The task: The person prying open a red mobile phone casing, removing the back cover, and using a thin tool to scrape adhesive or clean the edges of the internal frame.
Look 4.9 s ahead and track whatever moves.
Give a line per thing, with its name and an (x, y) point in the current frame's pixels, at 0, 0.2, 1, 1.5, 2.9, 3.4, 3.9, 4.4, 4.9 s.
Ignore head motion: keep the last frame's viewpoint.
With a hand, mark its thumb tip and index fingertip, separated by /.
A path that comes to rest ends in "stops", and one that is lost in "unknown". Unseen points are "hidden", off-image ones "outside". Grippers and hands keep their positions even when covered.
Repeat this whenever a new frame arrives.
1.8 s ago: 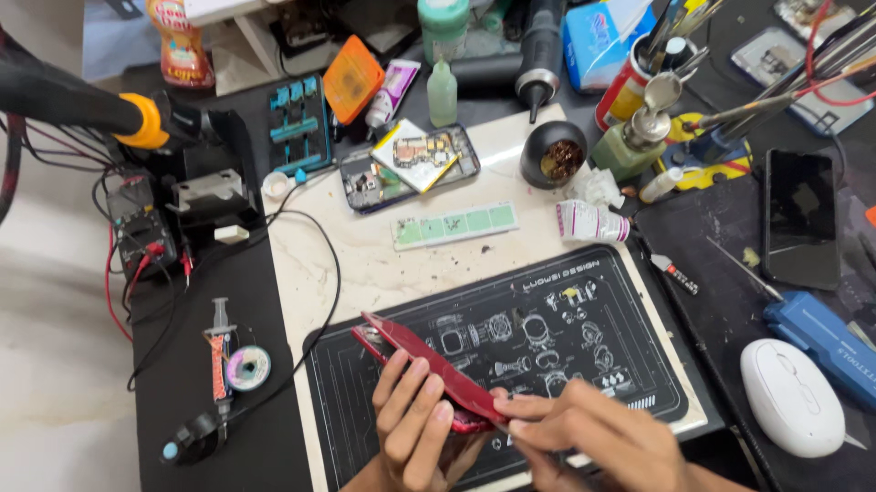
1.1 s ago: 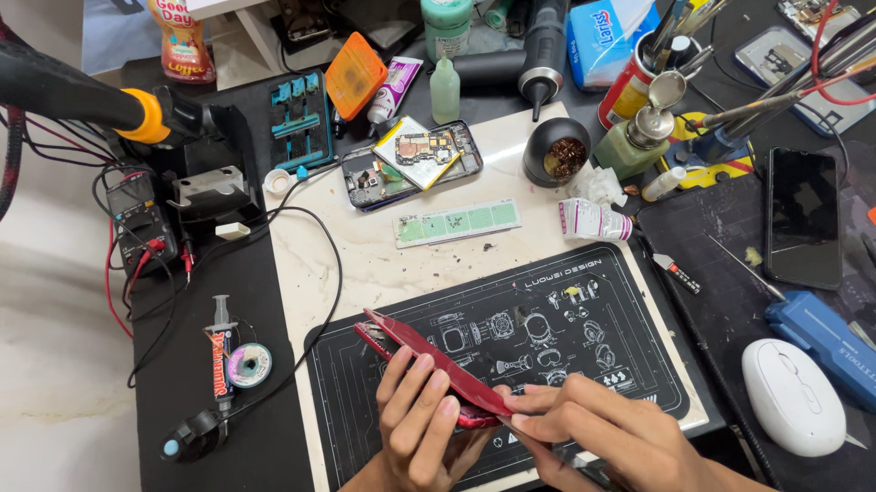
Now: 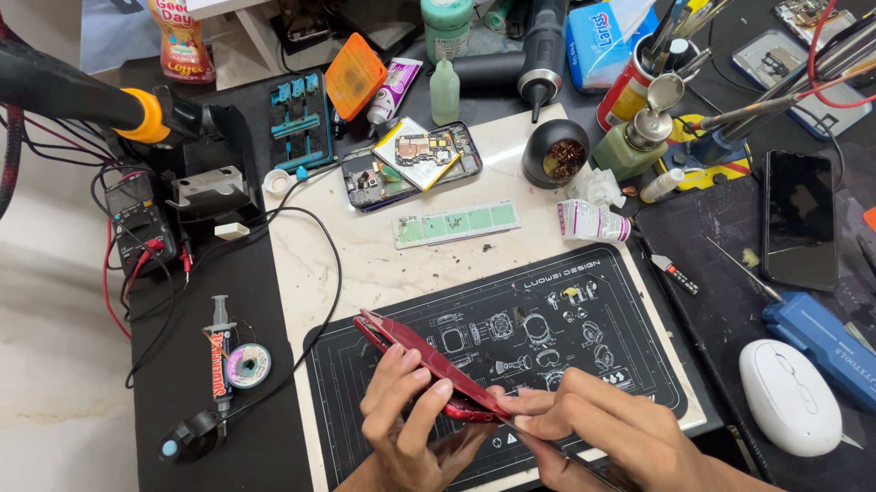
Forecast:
red mobile phone: (431, 368) (432, 368) (428, 365) (445, 344) (448, 363) (449, 366) (447, 365) (438, 357) (426, 345)
thin metal pry tool with black handle: (565, 458) (566, 458) (556, 458) (709, 106) (606, 447) (595, 456) (587, 459) (573, 437) (553, 435)
left hand: (504, 407)/(443, 386) (503, 405)/(444, 387) (502, 400)/(455, 381) (499, 375)/(488, 361) (516, 409)/(496, 395) (511, 412)/(498, 399) (505, 408)/(493, 395) (494, 383)/(473, 370) (475, 375)/(437, 342)
right hand: (537, 438)/(535, 420) (536, 435)/(538, 419) (529, 445)/(522, 415) (677, 116)/(677, 118) (553, 430)/(557, 420) (550, 443)/(555, 420) (539, 435)/(545, 418) (526, 413)/(525, 394) (496, 406)/(510, 389)

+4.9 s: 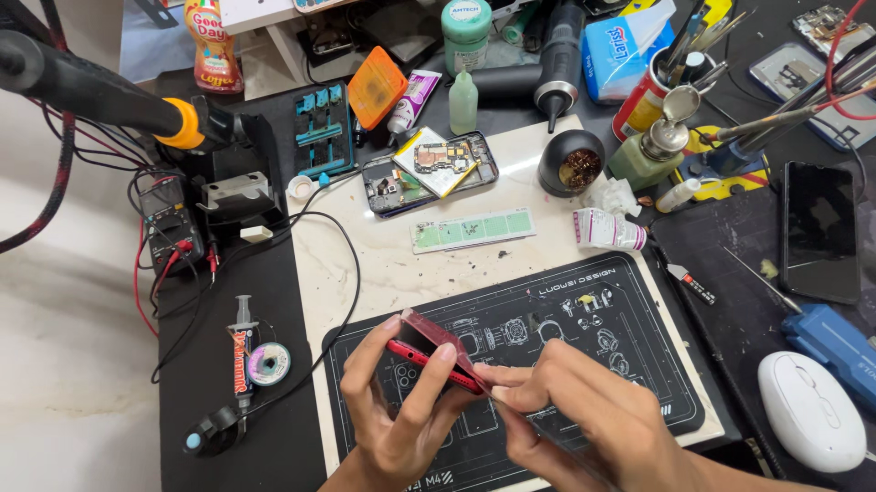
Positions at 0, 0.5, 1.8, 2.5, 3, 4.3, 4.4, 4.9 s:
red mobile phone: (437, 351) (449, 363) (430, 358) (432, 367) (432, 368) (404, 348) (405, 348) (405, 341)
thin metal pry tool with black handle: (561, 444) (561, 455) (679, 108) (602, 450) (580, 457) (548, 422) (554, 414) (547, 396)
left hand: (484, 382)/(447, 348) (504, 399)/(493, 381) (480, 391)/(459, 380) (486, 400)/(463, 396) (488, 405)/(464, 399) (442, 386)/(408, 359) (453, 377)/(410, 357) (427, 373)/(396, 354)
right hand: (505, 414)/(519, 396) (524, 438)/(529, 409) (667, 134)/(677, 132) (533, 429)/(528, 407) (521, 445)/(515, 422) (483, 404)/(474, 372) (481, 398)/(474, 372) (473, 393)/(478, 368)

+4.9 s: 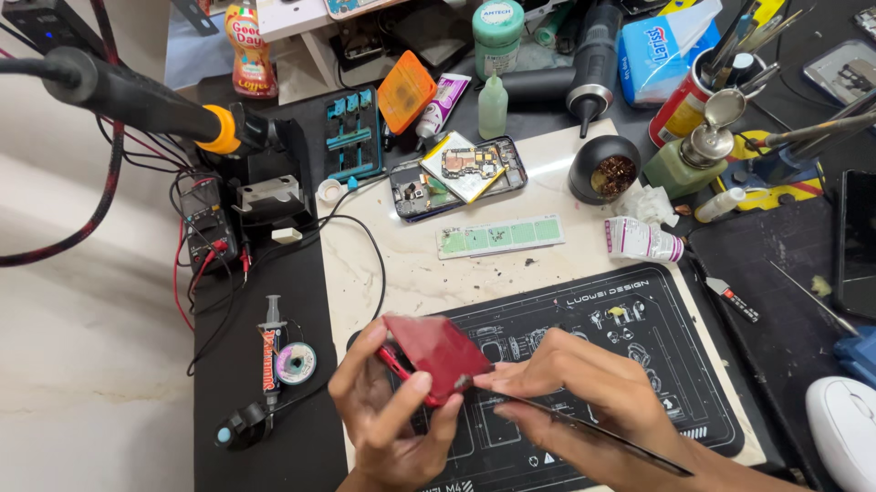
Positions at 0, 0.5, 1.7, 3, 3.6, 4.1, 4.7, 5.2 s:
red mobile phone: (435, 357) (461, 362) (442, 358) (471, 354) (441, 387) (413, 404) (526, 338) (531, 351)
thin metal pry tool with black handle: (586, 425) (582, 432) (599, 357) (627, 448) (736, 304) (795, 224) (777, 89) (755, 87)
left hand: (456, 390)/(426, 371) (460, 402)/(433, 359) (395, 377)/(355, 334) (522, 401)/(478, 369) (469, 445)/(459, 418) (458, 438)/(435, 426) (567, 369)/(550, 356) (559, 392)/(551, 367)
right hand: (505, 415)/(511, 391) (501, 418)/(507, 398) (568, 357)/(543, 369) (525, 487)/(530, 469) (639, 323)/(630, 316) (728, 232)/(733, 214) (751, 120)/(757, 105) (737, 119)/(739, 107)

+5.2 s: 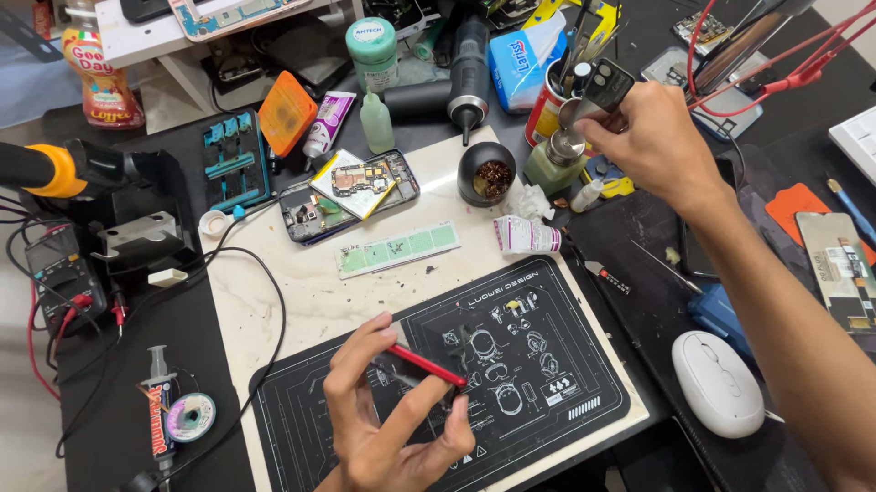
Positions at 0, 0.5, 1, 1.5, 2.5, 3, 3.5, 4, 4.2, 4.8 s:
red mobile phone: (424, 365) (419, 371) (427, 385) (426, 383) (426, 385) (425, 390) (424, 390) (422, 391) (420, 387) (420, 376)
thin metal pry tool with black handle: (591, 100) (587, 231) (580, 425) (574, 424) (553, 408) (557, 414) (558, 425) (548, 416) (610, 374) (605, 102)
left hand: (455, 400)/(443, 378) (454, 409)/(442, 387) (465, 412)/(451, 400) (464, 413)/(449, 398) (462, 419)/(451, 400) (459, 419)/(449, 402) (460, 424)/(449, 405) (459, 424)/(448, 405) (458, 420)/(445, 402) (465, 401)/(445, 398)
right hand: (582, 128)/(584, 117) (572, 339)/(584, 325) (524, 417)/(517, 396) (517, 409)/(507, 389) (502, 405)/(491, 383) (506, 401)/(497, 382) (505, 414)/(494, 393) (503, 408)/(488, 389) (548, 349)/(529, 327) (591, 128)/(598, 118)

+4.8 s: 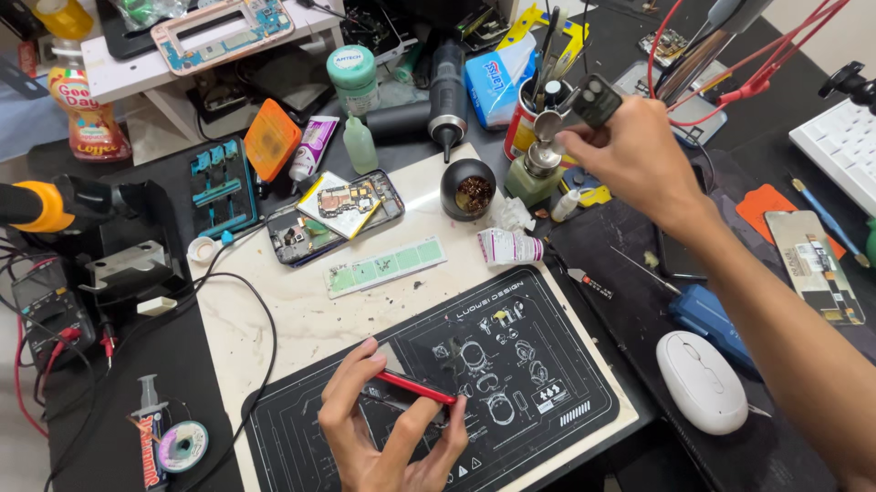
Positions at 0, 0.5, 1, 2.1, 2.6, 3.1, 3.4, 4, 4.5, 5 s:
red mobile phone: (411, 387) (411, 387) (408, 398) (409, 405) (409, 408) (410, 405) stops
thin metal pry tool with black handle: (576, 115) (560, 119) hidden (536, 438) (532, 428) (545, 432) (534, 428) (535, 437) (535, 430) (526, 431)
right hand: (564, 140)/(571, 131) (551, 146)/(560, 138) (563, 297)/(555, 277) (492, 440)/(476, 408) (485, 425)/(466, 401) (489, 428)/(477, 400) (488, 423)/(472, 394) (487, 433)/(471, 404) stops

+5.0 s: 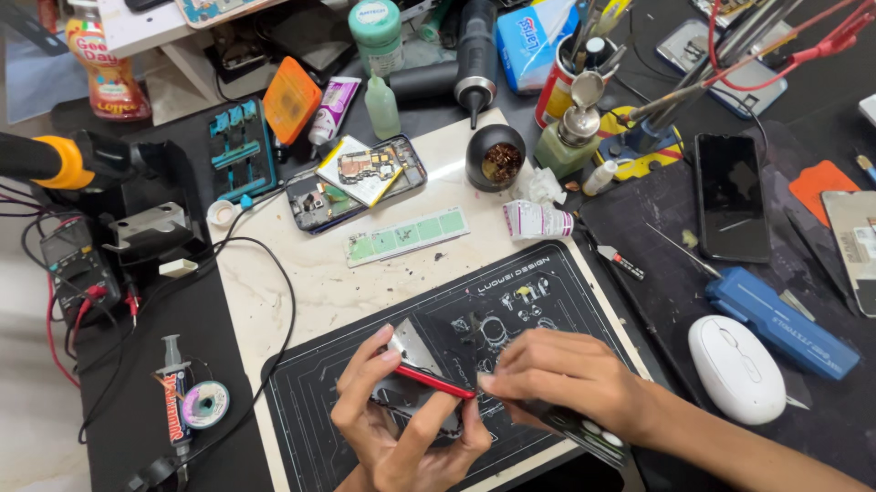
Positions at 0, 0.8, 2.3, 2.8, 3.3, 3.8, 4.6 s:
red mobile phone: (430, 376) (451, 331) (462, 298) (443, 281) (437, 282) (432, 286) (402, 346)
thin metal pry tool with black handle: (550, 413) (623, 94) (616, 112) (623, 111) (626, 112) (695, 117) (548, 388)
left hand: (467, 399)/(453, 395) (495, 347)/(469, 334) (504, 323)/(486, 303) (482, 303)/(456, 283) (476, 301)/(450, 284) (460, 315)/(438, 296) (427, 373)/(409, 354)
right hand: (509, 413)/(494, 380) (603, 115)/(614, 117) (594, 123)/(610, 124) (599, 122)/(609, 116) (598, 124)/(602, 117) (623, 120)/(624, 102) (493, 380)/(484, 359)

